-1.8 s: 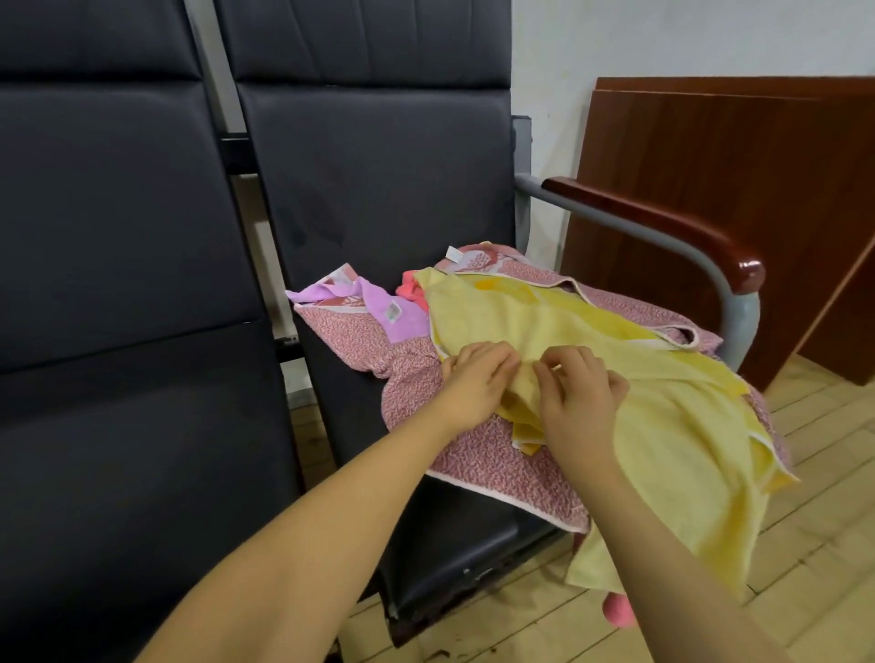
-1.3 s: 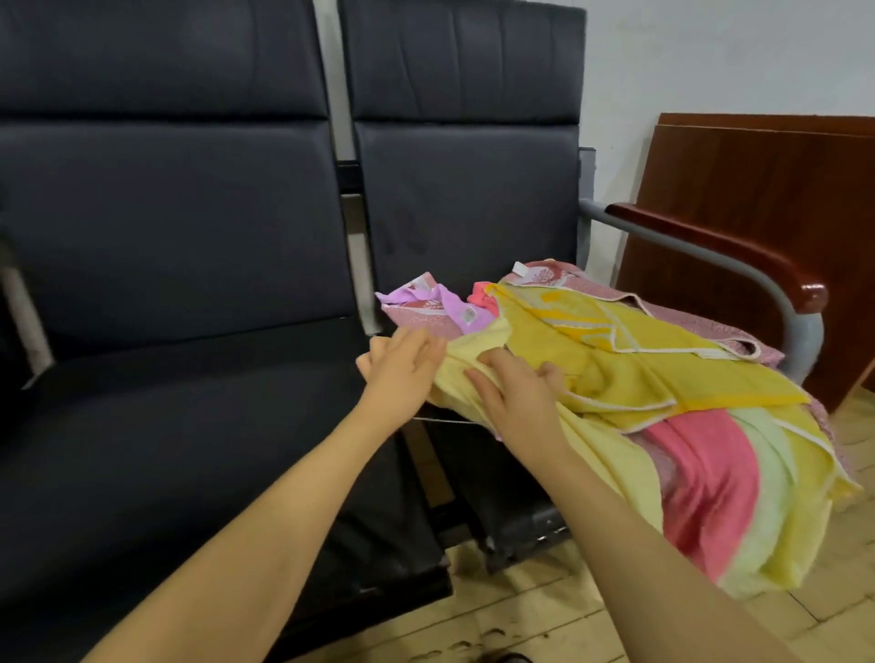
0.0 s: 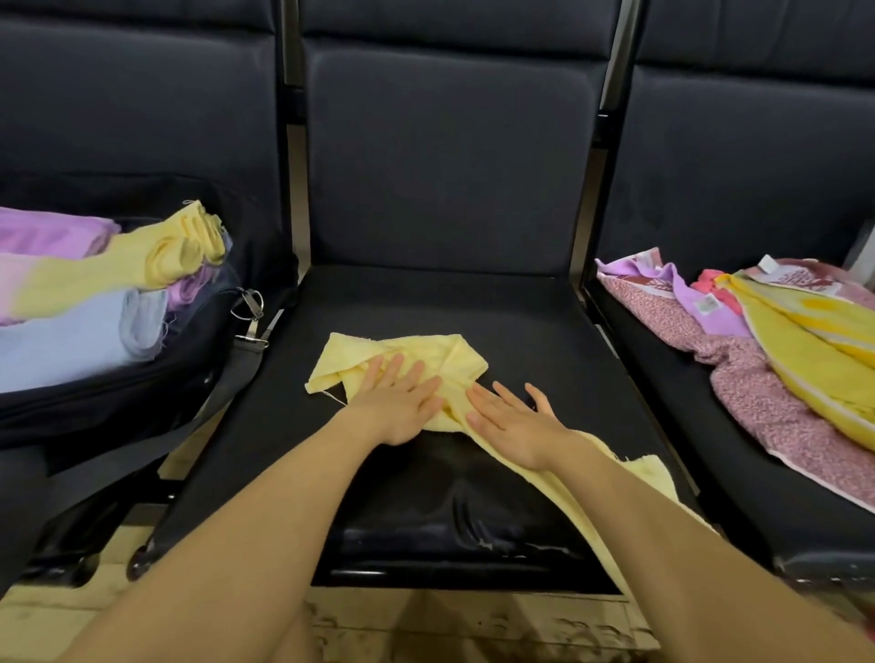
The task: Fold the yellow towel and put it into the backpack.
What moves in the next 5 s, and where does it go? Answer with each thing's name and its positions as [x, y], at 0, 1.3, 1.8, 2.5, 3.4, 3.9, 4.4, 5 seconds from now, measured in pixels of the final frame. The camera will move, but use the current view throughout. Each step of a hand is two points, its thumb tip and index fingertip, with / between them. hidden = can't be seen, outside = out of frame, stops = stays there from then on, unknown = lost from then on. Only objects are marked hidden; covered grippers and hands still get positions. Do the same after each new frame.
pale yellow towel: [458, 403] [487, 406] [471, 413] [447, 407] [447, 422] [441, 398] [412, 278] [474, 300]
left hand: [439, 397]/[439, 371] [415, 326]/[414, 347] [403, 334]/[391, 331] [360, 375]/[370, 374] [381, 345]/[377, 359] [339, 231]/[344, 249] outside outside
right hand: [470, 411]/[467, 388] [506, 328]/[503, 337] [512, 318]/[487, 313] [386, 368]/[384, 381] [458, 336]/[448, 342] [533, 266]/[522, 267] outside outside

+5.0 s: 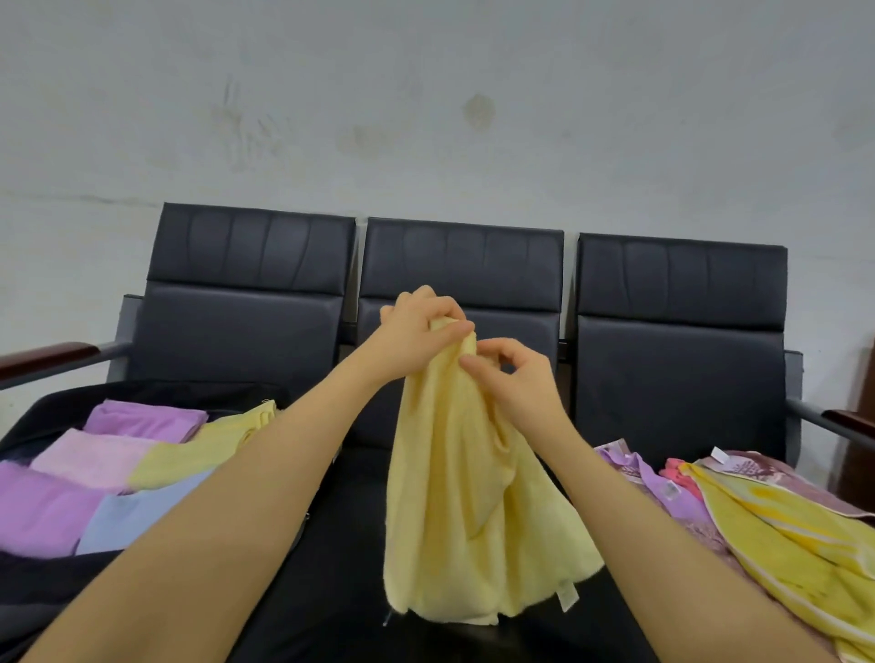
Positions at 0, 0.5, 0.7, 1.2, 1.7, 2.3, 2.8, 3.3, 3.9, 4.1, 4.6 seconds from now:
pale yellow towel: [465, 485] [453, 496] [453, 495] [435, 500] [451, 439] [459, 470] [455, 476] [448, 466] [472, 476] [469, 483] [458, 471]
left hand: [468, 319]/[467, 331] [425, 368]/[421, 374] [420, 357]/[420, 370] [375, 373]/[401, 352] [359, 317]/[363, 290] [339, 345]/[354, 317] [334, 352]/[335, 336] [319, 330]/[317, 311] [323, 308]/[332, 309] [325, 308]/[323, 329] [312, 281]/[312, 284]
right hand: [461, 352]/[463, 347] [481, 372]/[484, 379] [484, 377]/[485, 387] [524, 376]/[517, 368] [580, 339]/[589, 305] [606, 362]/[592, 350] [581, 371]/[594, 346] [588, 336]/[591, 321] [621, 321]/[609, 315] [628, 332]/[616, 330] [643, 335]/[627, 322]

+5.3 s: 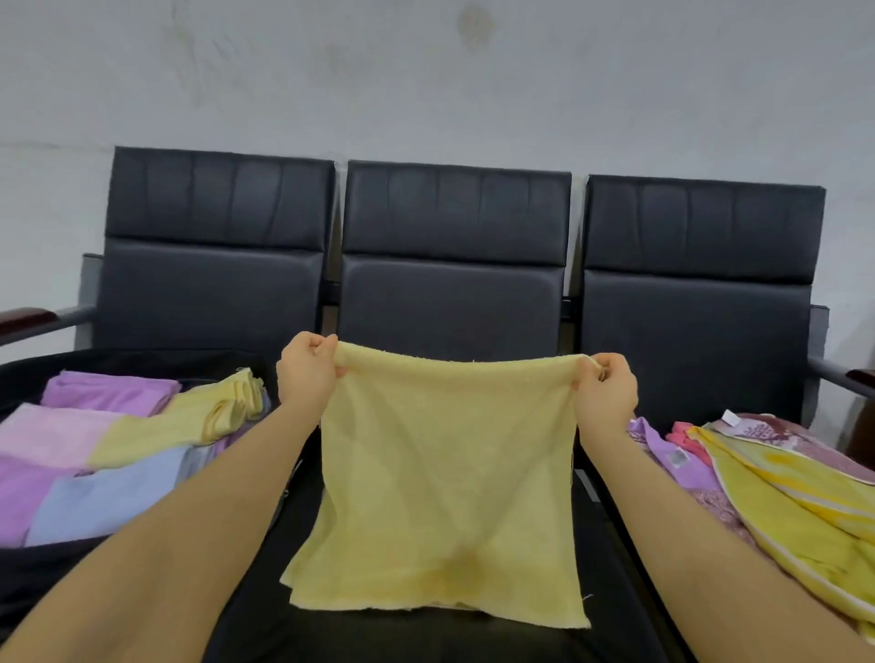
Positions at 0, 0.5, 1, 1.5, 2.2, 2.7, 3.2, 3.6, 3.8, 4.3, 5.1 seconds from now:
pale yellow towel: [446, 485] [453, 364] [444, 497] [445, 545] [443, 536] [445, 557] [438, 549] [415, 554] [440, 554] [485, 557] [467, 557]
left hand: [329, 334]/[332, 347] [329, 285]/[335, 291] [313, 407]/[316, 417] [344, 458]/[337, 472] [425, 525]/[414, 494] [356, 533]/[357, 489] [351, 497]/[352, 462] [381, 484]/[381, 459] [421, 487]/[422, 464] [483, 492]/[484, 478] [443, 516]/[448, 506]
right hand: [593, 371]/[585, 366] [591, 317]/[589, 312] [588, 432]/[581, 432] [552, 486]/[551, 487] [472, 524]/[474, 493] [489, 533]/[490, 505] [446, 541]/[450, 503] [417, 544]/[416, 511] [472, 542]/[471, 521] [529, 508]/[525, 488] [482, 509]/[490, 506]

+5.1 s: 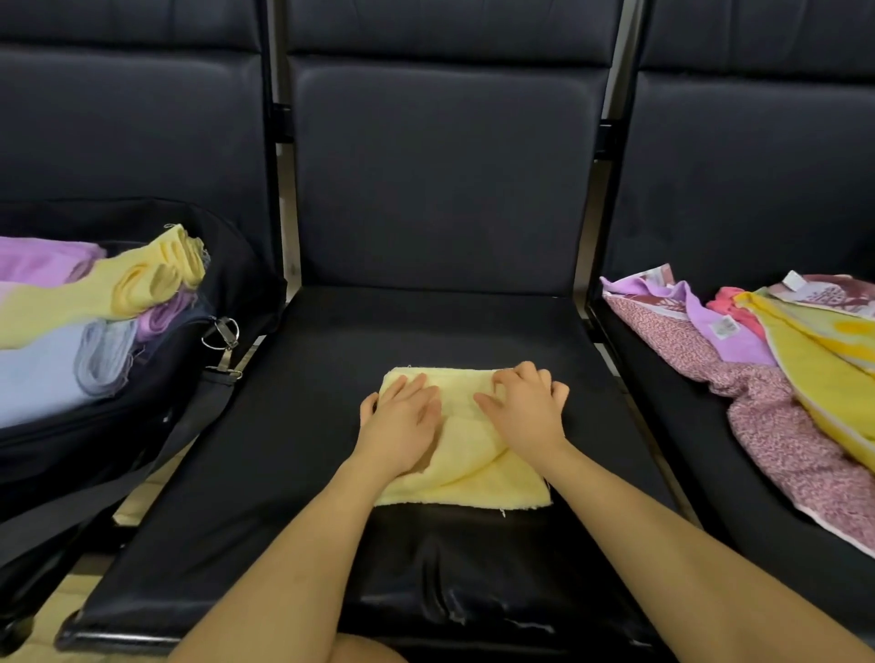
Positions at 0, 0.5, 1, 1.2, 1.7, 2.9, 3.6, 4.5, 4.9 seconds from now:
pale yellow towel: [462, 440] [463, 442] [457, 425] [457, 417] [457, 409] [464, 410] [465, 410] [459, 408] [450, 400]
left hand: [433, 397]/[441, 386] [435, 407]/[438, 381] [432, 409]/[437, 396] [427, 441]/[423, 421] [446, 500]/[461, 466] [442, 486]/[439, 466] [408, 406]/[403, 397] [402, 370]/[376, 366] [401, 369]/[381, 362]
right hand: [481, 389]/[492, 385] [459, 390]/[454, 362] [462, 398]/[455, 392] [450, 415]/[445, 395] [482, 462]/[476, 439] [481, 459]/[483, 458] [485, 446]/[492, 421] [479, 388]/[527, 392] [482, 387]/[504, 397]

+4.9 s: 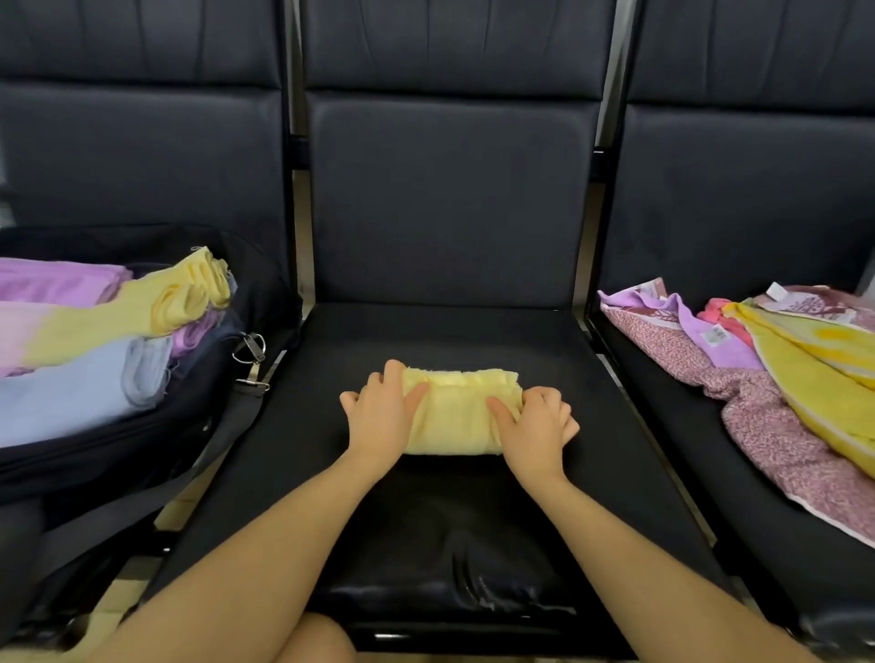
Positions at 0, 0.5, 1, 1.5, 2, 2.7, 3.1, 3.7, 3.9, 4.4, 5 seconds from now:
pale yellow towel: [457, 411] [397, 340] [224, 313] [113, 309] [56, 336] [41, 344] [31, 330] stops
bright yellow towel with white trim: [816, 372] [816, 372] [816, 372] [816, 372] [816, 372] [816, 372] [816, 372] [816, 372] [816, 372] outside outside
left hand: [419, 379]/[399, 373] [325, 309]/[294, 306] [40, 281]/[13, 287] outside outside outside [10, 300]/[15, 263] [528, 334]/[533, 302] [682, 378]/[679, 353] [863, 434]/[866, 422] [860, 329]/[841, 360]
right hand: [494, 394]/[514, 403] [442, 321]/[469, 318] [188, 277]/[229, 264] [54, 262]/[88, 256] [12, 298]/[41, 299] [16, 336]/[27, 311] [83, 313]/[83, 284] [586, 347]/[584, 339] [740, 395]/[740, 383] outside outside

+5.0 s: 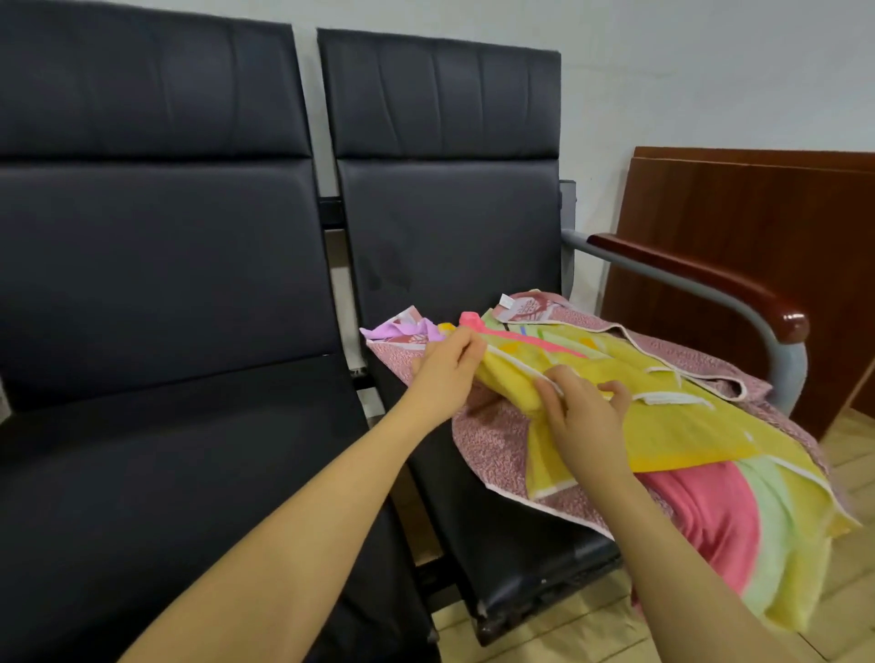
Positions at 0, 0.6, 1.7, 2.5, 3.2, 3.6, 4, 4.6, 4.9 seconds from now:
bright yellow towel with white trim: [629, 407] [118, 657] [21, 567] outside outside outside outside outside outside
left hand: [485, 336]/[480, 365] [166, 379]/[186, 396] [103, 535]/[110, 498] [98, 515]/[107, 501] [48, 518]/[57, 536] [34, 543]/[5, 565] [93, 563]/[94, 564] outside outside
right hand: [544, 379]/[546, 393] [244, 409]/[249, 408] [206, 508]/[217, 472] [185, 470]/[190, 480] [242, 393]/[243, 404] [247, 442]/[255, 443] [271, 474]/[269, 481] [102, 558]/[100, 534] [134, 508]/[117, 527]

